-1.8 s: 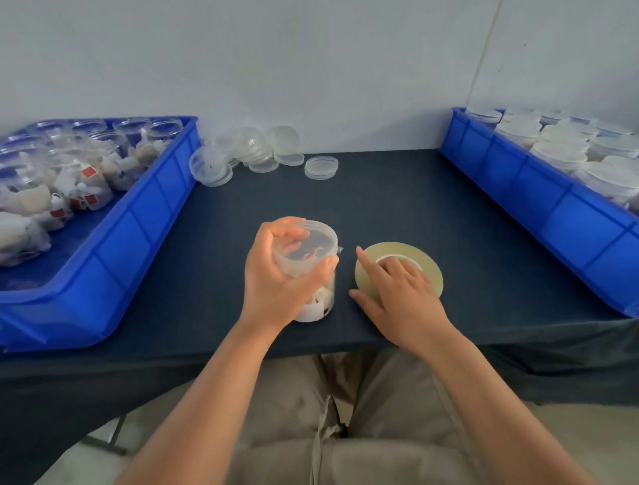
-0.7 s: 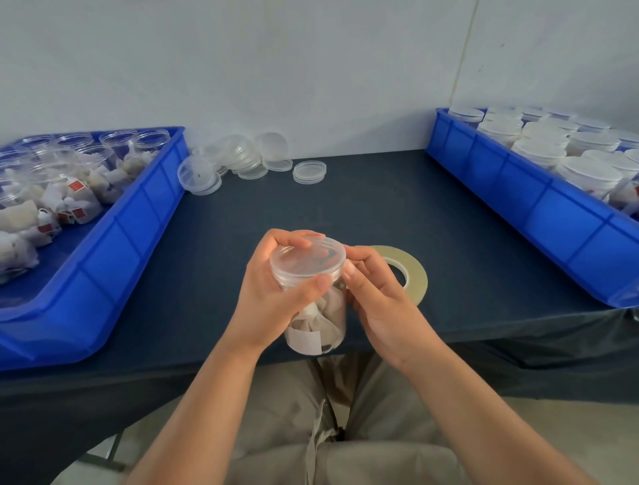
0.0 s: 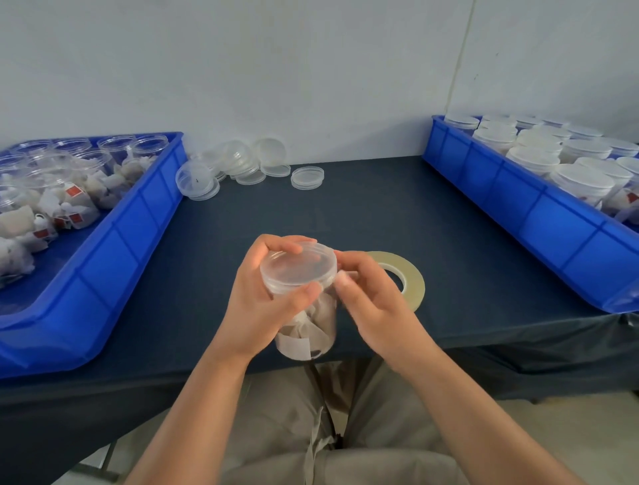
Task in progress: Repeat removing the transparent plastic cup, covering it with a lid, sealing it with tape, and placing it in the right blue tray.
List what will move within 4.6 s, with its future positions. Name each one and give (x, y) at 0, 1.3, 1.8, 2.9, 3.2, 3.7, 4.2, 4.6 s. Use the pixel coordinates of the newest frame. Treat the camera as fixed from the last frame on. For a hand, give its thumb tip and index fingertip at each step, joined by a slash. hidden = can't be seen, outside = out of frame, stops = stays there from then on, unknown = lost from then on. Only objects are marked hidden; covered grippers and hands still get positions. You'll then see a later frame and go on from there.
clear plastic cup of tea bags: (304, 305) (628, 214) (593, 195) hidden hidden hidden hidden hidden
clear plastic cup of tea bags: (30, 223) (30, 223) (30, 223) (30, 223) (30, 223) (31, 224) (43, 226) (52, 228)
left hand: (320, 280)/(300, 251) (272, 264)/(280, 261) (282, 266)/(285, 262) (274, 269)/(288, 273) (175, 209)/(179, 220) (69, 209)/(34, 171) (60, 200)/(50, 179) (59, 187)/(53, 190)
right hand: (333, 271)/(323, 258) (594, 204)/(621, 198) (564, 180)/(605, 183) (277, 298)/(289, 310) (274, 306)/(298, 320) stops

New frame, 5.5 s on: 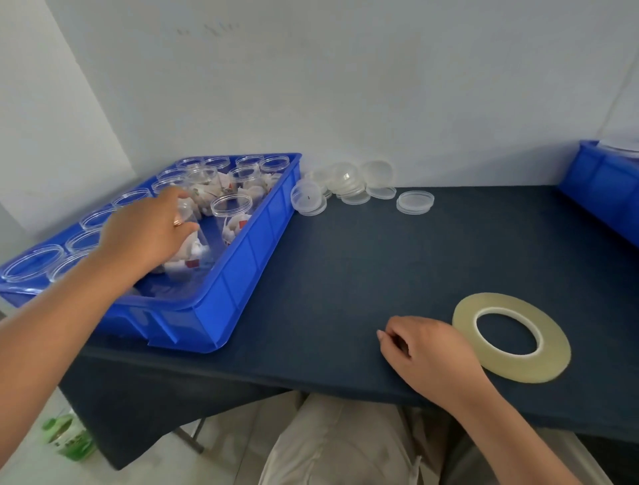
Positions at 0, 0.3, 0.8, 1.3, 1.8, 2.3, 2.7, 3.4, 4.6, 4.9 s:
clear plastic cup of tea bags: (184, 243) (211, 189) (395, 285) (409, 278) (413, 270) (410, 276) (407, 286) (421, 301) (405, 308) (414, 305)
round translucent plastic lid: (415, 200) (415, 200) (415, 200) (415, 200) (417, 200) (355, 252) (339, 282) (413, 268) (407, 282) (419, 281)
left hand: (194, 224)/(182, 196) (215, 163)/(206, 130) (399, 294)/(407, 274) (387, 223)/(397, 225) (406, 215)/(411, 217) (353, 242)/(366, 231) (362, 290)/(330, 257) (456, 304)/(415, 256) (410, 331)/(421, 247) (466, 291)/(411, 232)
right hand: (382, 333)/(403, 354) (381, 332)/(401, 353) (372, 325)/(405, 272) (378, 321)/(418, 268) (382, 320)/(419, 260) (378, 325)/(410, 268) (376, 326)/(412, 272) (381, 325)/(403, 285) (368, 341)/(392, 295) (375, 330)/(388, 309)

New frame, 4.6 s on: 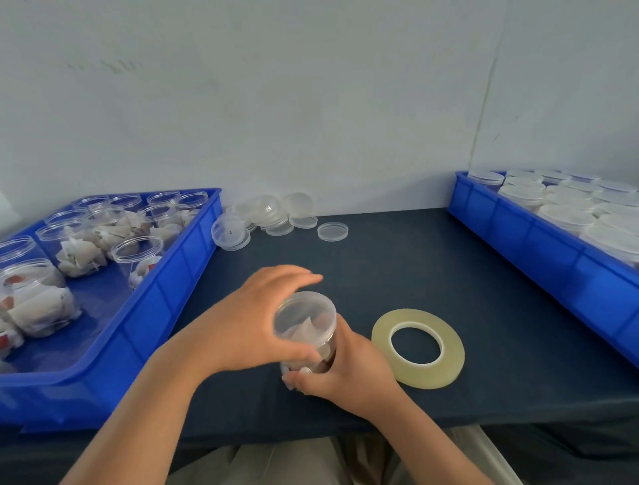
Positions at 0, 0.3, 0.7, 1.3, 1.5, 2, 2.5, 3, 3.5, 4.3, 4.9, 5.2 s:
clear plastic cup of tea bags: (308, 342) (317, 337) (307, 342) (313, 336) (314, 337) (312, 355) (322, 346) (322, 346) (322, 346) (337, 365) (348, 372) (346, 375)
round translucent plastic lid: (305, 317) (315, 315) (306, 315) (310, 315) (311, 315) (311, 318) (315, 312) (315, 312) (315, 312) (344, 318) (355, 329) (353, 327)
yellowish tape roll: (417, 347) (417, 347) (417, 347) (417, 347) (417, 347) (417, 347) (410, 333) (399, 335) (375, 334) (399, 340) (403, 346) (401, 344)
left hand: (319, 362)/(325, 279) (363, 316)/(317, 265) (331, 335)/(318, 264) (347, 323)/(317, 277) (344, 329)/(321, 278) (345, 335)/(322, 285) (359, 328)/(343, 293) (360, 321)/(361, 323) (335, 350)/(337, 351) (340, 324)/(319, 280) (379, 346)/(340, 301) (360, 337)/(340, 300)
right hand: (284, 379)/(307, 327) (291, 366)/(305, 341) (286, 378)/(305, 326) (291, 373)/(311, 337) (296, 374)/(312, 335) (335, 371)/(346, 309) (401, 353)/(420, 356) (384, 367)/(408, 363) (378, 360)/(358, 356) (389, 344)/(379, 359) (386, 346)/(374, 362) (381, 348)/(369, 352)

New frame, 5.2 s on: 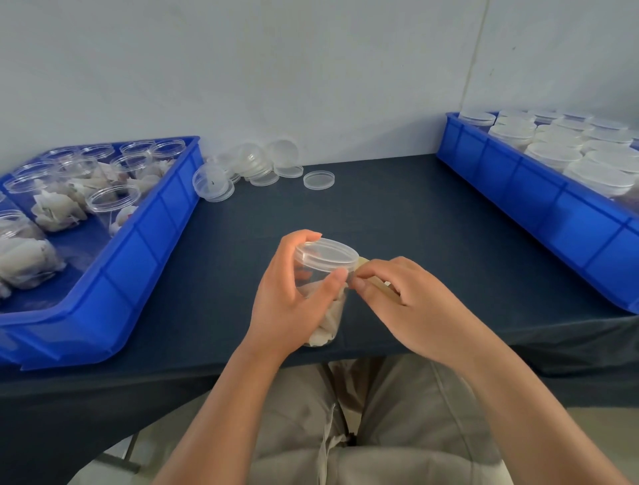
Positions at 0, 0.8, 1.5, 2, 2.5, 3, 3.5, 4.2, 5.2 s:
clear plastic cup of tea bags: (321, 297) (315, 305) (320, 308) (329, 302) (315, 298) (325, 307) (325, 298) (306, 302) (314, 304)
left hand: (339, 269)/(320, 236) (313, 253)/(319, 243) (317, 255)/(334, 255) (318, 246)/(311, 222) (322, 250)/(308, 227) (316, 250)/(329, 247) (363, 270)/(319, 227) (311, 239)/(322, 235) (336, 260)/(311, 234)
right hand: (360, 279)/(349, 285) (372, 271)/(361, 260) (365, 271)/(353, 251) (364, 267)/(360, 251) (374, 274)/(361, 251) (370, 271)/(357, 244) (367, 271)/(357, 252) (373, 273)/(356, 261) (358, 283)/(349, 254)

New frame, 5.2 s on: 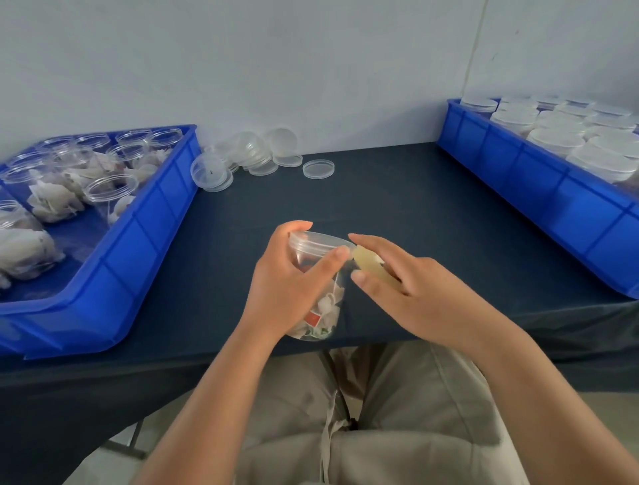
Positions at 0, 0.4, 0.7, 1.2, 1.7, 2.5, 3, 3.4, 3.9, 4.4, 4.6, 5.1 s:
clear plastic cup of tea bags: (318, 290) (307, 287) (316, 292) (323, 280) (309, 281) (320, 271) (322, 269) (323, 277) (323, 279) (324, 282) (332, 281) (320, 281)
round translucent plastic lid: (321, 244) (317, 244) (327, 251) (330, 246) (314, 240) (323, 240) (323, 235) (336, 239) (334, 239) (329, 242) (336, 242) (323, 244)
yellowish tape roll: (380, 271) (382, 261) (385, 268) (380, 272) (366, 276) (385, 260) (376, 266) (392, 258) (386, 262) (384, 263) (395, 258) (407, 242)
left hand: (338, 247)/(312, 221) (311, 241)/(307, 220) (319, 243)/(330, 242) (356, 261)/(322, 225) (326, 242)/(306, 225) (311, 255)/(300, 218) (338, 249)/(317, 217) (329, 231)/(336, 216) (323, 233)/(328, 221) (354, 264)/(320, 231) (372, 265)/(327, 235) (344, 268)/(313, 235)
right hand: (360, 270)/(351, 241) (372, 264)/(360, 236) (364, 266)/(353, 242) (362, 265)/(354, 242) (353, 276)/(347, 244) (352, 270)/(348, 245) (360, 267)/(353, 234) (376, 264)/(396, 251) (362, 259)/(376, 256) (371, 262)/(363, 275) (374, 257)/(364, 264) (374, 257)/(365, 265)

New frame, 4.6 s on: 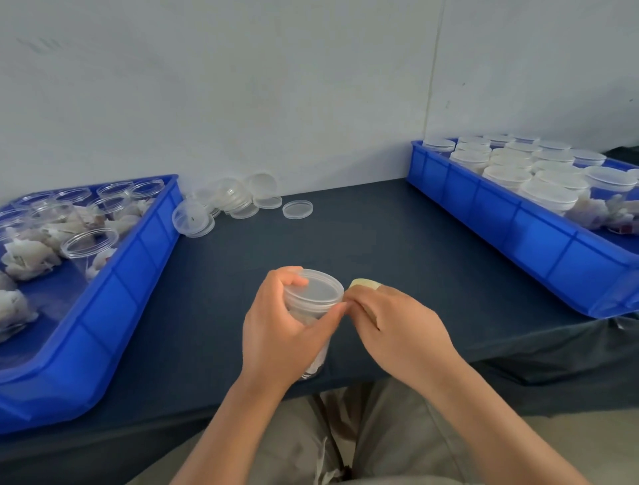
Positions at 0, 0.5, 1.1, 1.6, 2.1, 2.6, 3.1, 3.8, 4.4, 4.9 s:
clear plastic cup of tea bags: (310, 326) (299, 327) (297, 315) (279, 306) (294, 319) (314, 322) (310, 323) (319, 321) (459, 166) (605, 199)
round translucent plastic lid: (313, 287) (301, 290) (301, 281) (277, 273) (290, 291) (310, 291) (307, 297) (317, 299) (484, 130) (612, 173)
yellowish tape roll: (370, 297) (380, 281) (398, 296) (428, 251) (390, 297) stops
left hand: (347, 308)/(304, 281) (322, 313)/(291, 282) (321, 302)/(296, 271) (292, 289)/(269, 262) (312, 313)/(283, 279) (310, 295)/(299, 275) (310, 296)/(299, 263) (291, 290)/(313, 271) (284, 281)/(305, 284) (287, 284)/(312, 287)
right hand: (351, 298)/(343, 304) (350, 299)/(344, 306) (373, 312)/(383, 331) (411, 275)/(405, 286) (349, 315)/(348, 274) (324, 308)/(314, 283) (315, 319)/(308, 295) (296, 350)/(317, 295) (452, 132)/(475, 105) (548, 210)/(590, 217)

